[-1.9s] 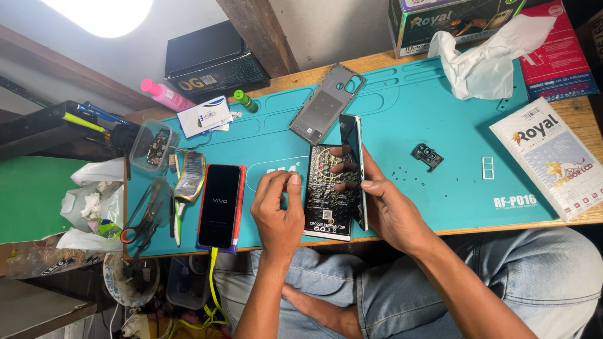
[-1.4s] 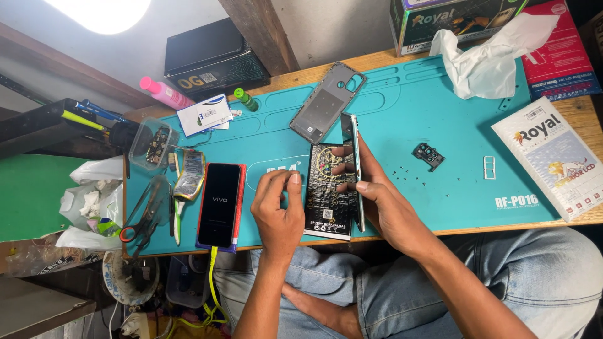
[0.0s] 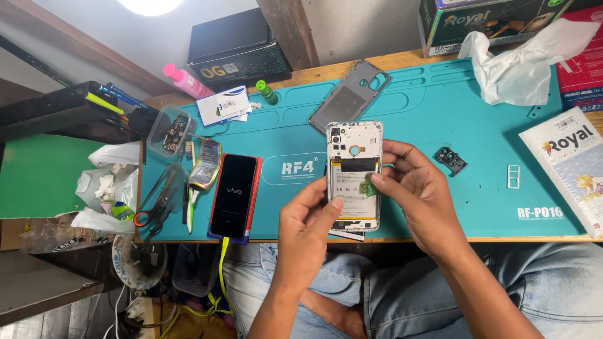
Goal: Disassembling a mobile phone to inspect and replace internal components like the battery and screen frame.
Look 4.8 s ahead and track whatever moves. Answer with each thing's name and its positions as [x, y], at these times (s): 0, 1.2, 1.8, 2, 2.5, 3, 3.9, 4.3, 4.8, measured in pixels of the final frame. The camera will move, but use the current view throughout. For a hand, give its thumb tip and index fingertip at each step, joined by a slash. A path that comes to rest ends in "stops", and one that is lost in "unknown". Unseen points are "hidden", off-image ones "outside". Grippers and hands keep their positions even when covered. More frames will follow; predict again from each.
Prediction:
smartphone without back cover: [354, 176] [379, 204] [366, 221] [366, 221] [363, 220] [367, 216] [377, 216] [350, 193] [352, 170]
left hand: [340, 206]/[342, 179] [359, 224]/[361, 200] [337, 200]/[337, 191] [336, 202]/[339, 193] [334, 195]/[334, 195] [336, 204]/[342, 187] [345, 213]/[385, 196] [330, 202]/[353, 169] [343, 196]/[314, 153]
right hand: [377, 182]/[374, 146] [381, 183]/[388, 149] [359, 208]/[364, 165] [360, 209]/[364, 164] [357, 214]/[361, 169] [365, 202]/[371, 158] [387, 178]/[384, 174] [378, 183]/[373, 136] [383, 176]/[345, 172]

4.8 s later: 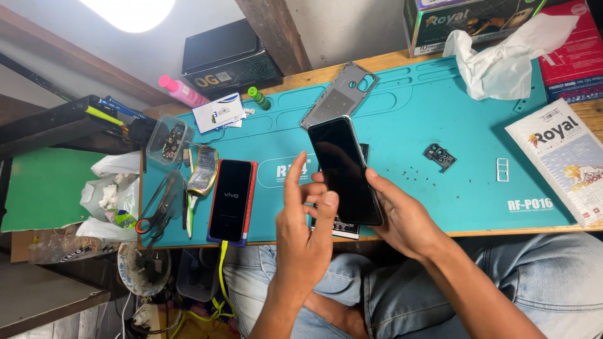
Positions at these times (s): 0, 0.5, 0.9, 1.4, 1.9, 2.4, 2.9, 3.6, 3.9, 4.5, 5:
smartphone without back cover: [345, 171] [356, 177] [363, 181] [365, 179] [365, 180] [363, 177] [364, 177] [366, 175] [362, 184] [356, 213] [346, 231]
left hand: [333, 196]/[306, 155] [292, 187]/[287, 167] [296, 189]/[294, 172] [299, 188]/[303, 178] [300, 188]/[305, 180] [296, 184]/[307, 178] [295, 184]/[308, 178] [296, 183]/[309, 179] [293, 185]/[306, 180] [298, 199]/[306, 177] [314, 220]/[318, 182]
right hand: [374, 175]/[339, 173] [387, 159]/[333, 163] [393, 164]/[340, 165] [396, 155]/[339, 157] [396, 156]/[339, 156] [391, 158]/[342, 171] [394, 159]/[346, 170] [390, 161]/[341, 166] [380, 174]/[346, 165] [354, 213]/[354, 180] [370, 215]/[334, 223]

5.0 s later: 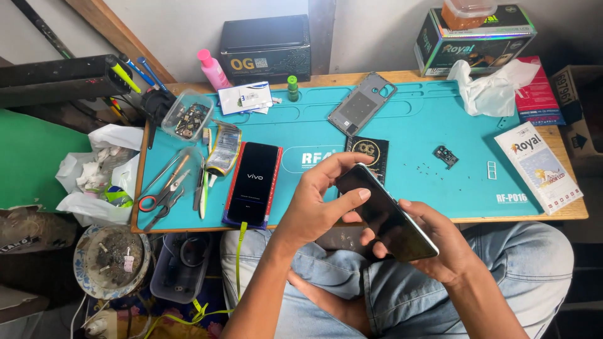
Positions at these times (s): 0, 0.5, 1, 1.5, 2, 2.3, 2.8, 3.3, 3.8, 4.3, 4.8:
smartphone without back cover: [386, 213] [374, 206] [398, 190] [395, 183] [392, 184] [392, 184] [391, 183] [391, 182] [390, 182] stops
left hand: [362, 199]/[369, 163] [367, 168]/[362, 152] [366, 159]/[379, 147] [366, 153]/[383, 151] [363, 153]/[376, 156] [362, 158]/[380, 153] [363, 154]/[379, 152] [362, 152]/[377, 152] [366, 152]/[374, 147] [354, 172]/[363, 164] [355, 173]/[365, 164]
right hand: [406, 201]/[366, 210] [370, 203]/[370, 157] [394, 176]/[361, 153] [388, 171]/[356, 153] [384, 174]/[357, 154] [383, 172]/[356, 153] [382, 171]/[355, 153] [382, 171]/[355, 153] [382, 179]/[366, 143] [383, 178]/[360, 144] [384, 178]/[358, 145]

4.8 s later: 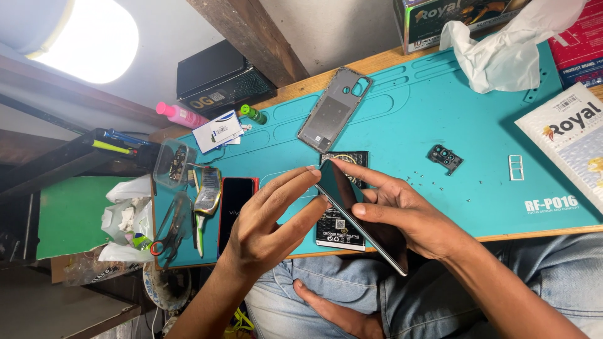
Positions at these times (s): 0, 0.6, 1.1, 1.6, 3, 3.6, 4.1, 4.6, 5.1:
smartphone without back cover: [363, 216] [366, 217] [367, 206] [364, 198] [395, 160] [389, 165] [359, 175] [365, 175] [370, 173]
left hand: [321, 208]/[322, 202] [319, 205]/[325, 202] [348, 210]/[346, 194] [406, 252]/[387, 224] [383, 229]/[384, 207] [371, 237]/[368, 215] [341, 239]/[340, 220] [343, 239]/[340, 220] [351, 230]/[352, 220]
right hand: [355, 209]/[335, 165] [357, 206]/[333, 169] [360, 192]/[338, 164] [366, 187]/[341, 159] [382, 163]/[410, 102] [381, 160]/[408, 110] [361, 160]/[382, 126] [367, 149]/[394, 129] [368, 146]/[394, 134]

